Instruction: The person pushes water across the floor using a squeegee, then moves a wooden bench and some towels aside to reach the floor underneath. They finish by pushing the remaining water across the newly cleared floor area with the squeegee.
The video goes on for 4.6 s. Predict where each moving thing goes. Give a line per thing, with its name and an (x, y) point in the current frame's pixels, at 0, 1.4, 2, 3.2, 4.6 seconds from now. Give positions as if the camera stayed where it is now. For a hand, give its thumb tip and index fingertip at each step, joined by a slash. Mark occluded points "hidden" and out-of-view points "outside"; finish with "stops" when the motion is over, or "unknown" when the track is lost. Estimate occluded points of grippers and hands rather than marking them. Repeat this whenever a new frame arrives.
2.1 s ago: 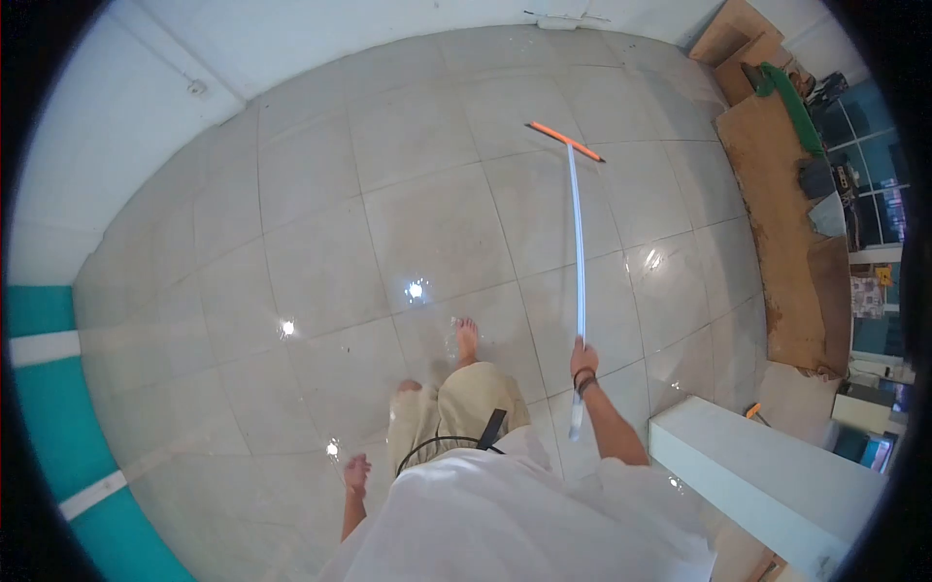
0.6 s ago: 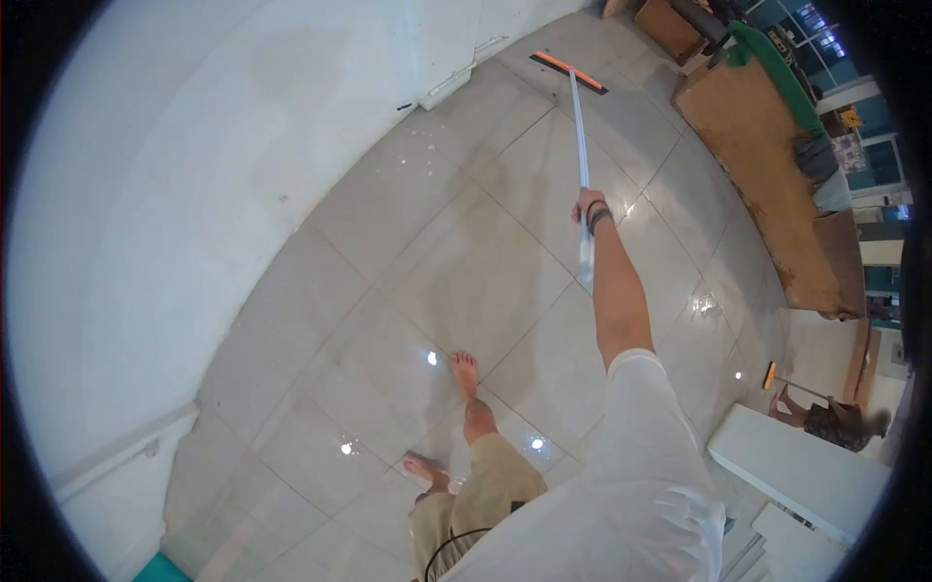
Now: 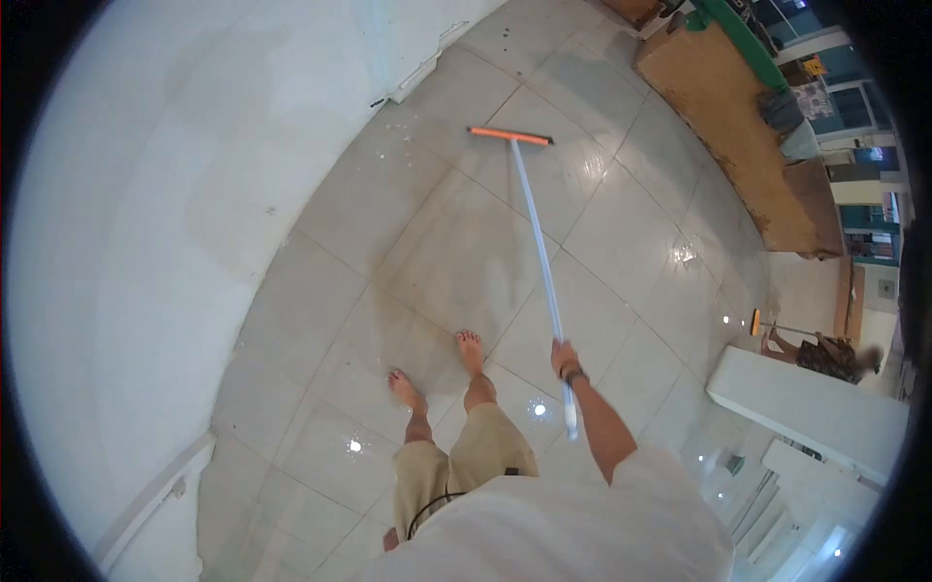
orange floor squeegee with long pale blue handle: (542, 250) (601, 268) (613, 158) (553, 95) (572, 338)
left hand: (402, 516)/(403, 515) (458, 377)/(457, 379) (628, 265)/(625, 268) (612, 170)/(621, 171) (617, 511)/(624, 505)
right hand: (555, 334)/(560, 344) (629, 403)/(635, 406) (642, 226)/(642, 240) (552, 125)/(559, 122) (583, 422)/(584, 394)

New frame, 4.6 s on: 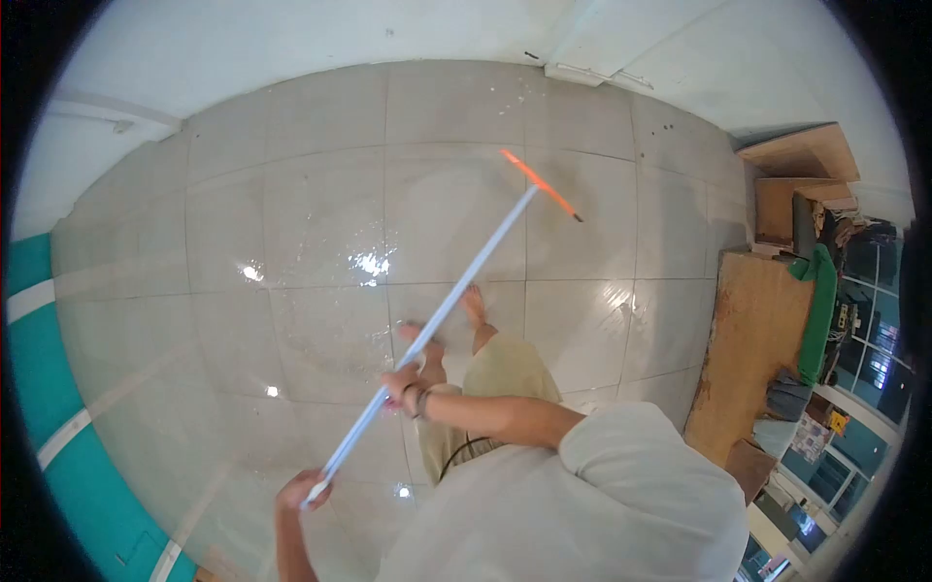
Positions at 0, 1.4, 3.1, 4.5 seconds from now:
orange floor squeegee with long pale blue handle: (451, 301) (315, 409) hidden (295, 159)
left hand: (322, 471)/(334, 477) outside unknown
right hand: (384, 373)/(411, 361) (281, 456)/(305, 451) unknown

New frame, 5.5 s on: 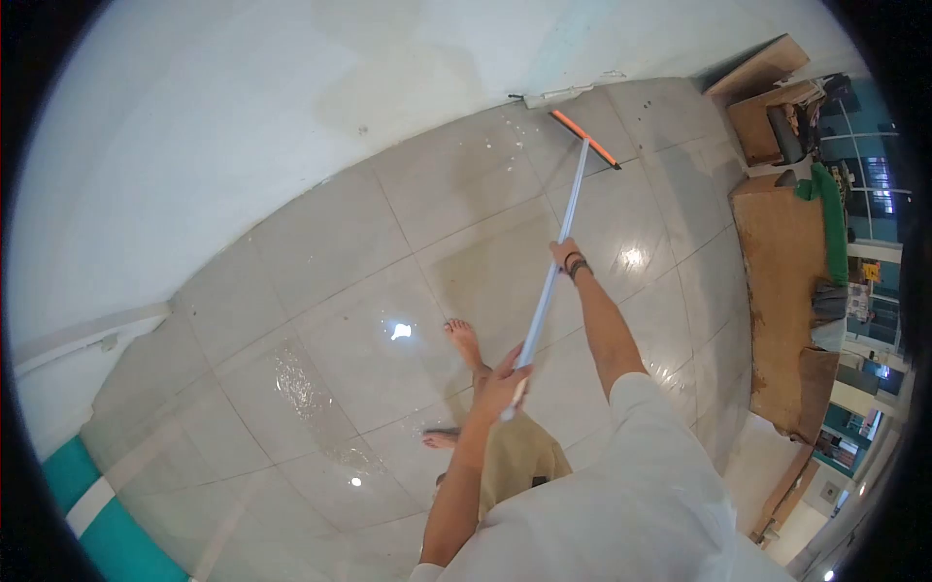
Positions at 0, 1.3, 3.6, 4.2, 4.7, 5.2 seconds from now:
orange floor squeegee with long pale blue handle: (566, 226) hidden (321, 458) (373, 433) (386, 568) (403, 559)

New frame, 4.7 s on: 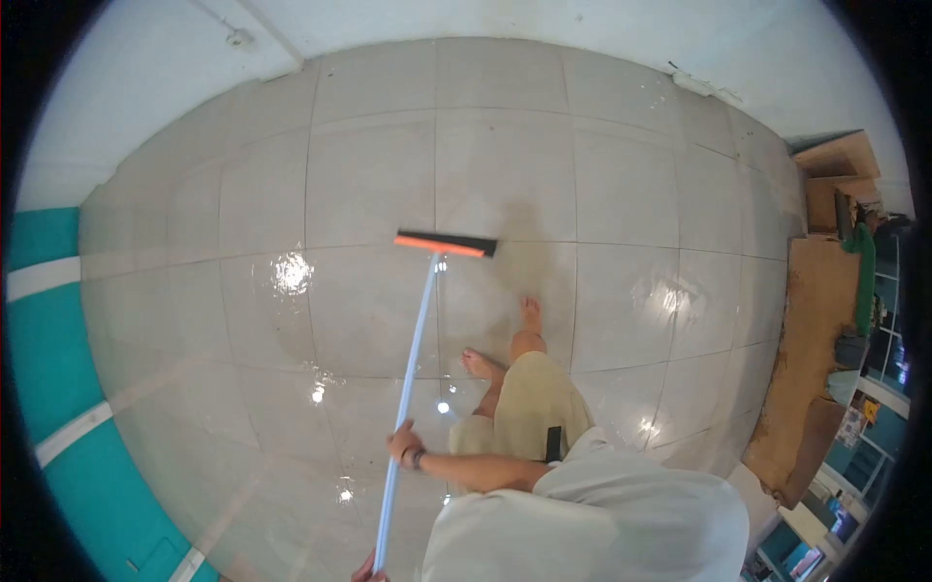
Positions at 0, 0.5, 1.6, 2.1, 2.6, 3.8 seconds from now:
orange floor squeegee with long pale blue handle: (409, 374) (445, 364) (451, 465) (464, 474) (642, 352) (493, 500)
left hand: (385, 558)/(386, 546) (416, 578)/(414, 567) outside outside (606, 462)/(606, 444) outside
right hand: (396, 415)/(421, 402) (418, 437)/(439, 425) (434, 500)/(447, 489) (441, 528)/(457, 516) (625, 340)/(630, 339) (487, 543)/(496, 537)

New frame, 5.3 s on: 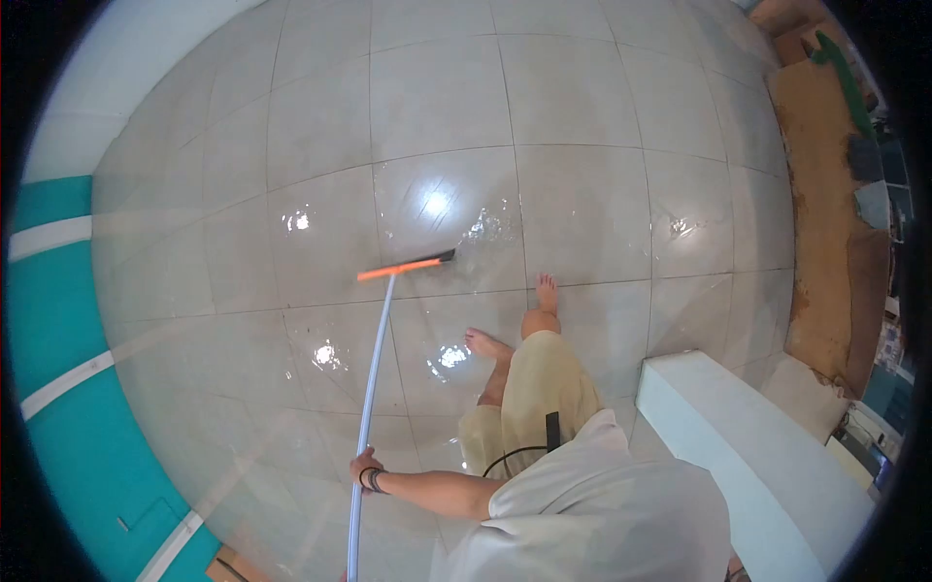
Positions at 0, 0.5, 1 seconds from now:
orange floor squeegee with long pale blue handle: (368, 396) (487, 284) (575, 263)
left hand: (350, 580)/(356, 575) (429, 497)/(427, 477) (528, 410)/(529, 389)
right hand: (356, 448)/(375, 441) (456, 355)/(473, 348) (548, 270)/(559, 271)

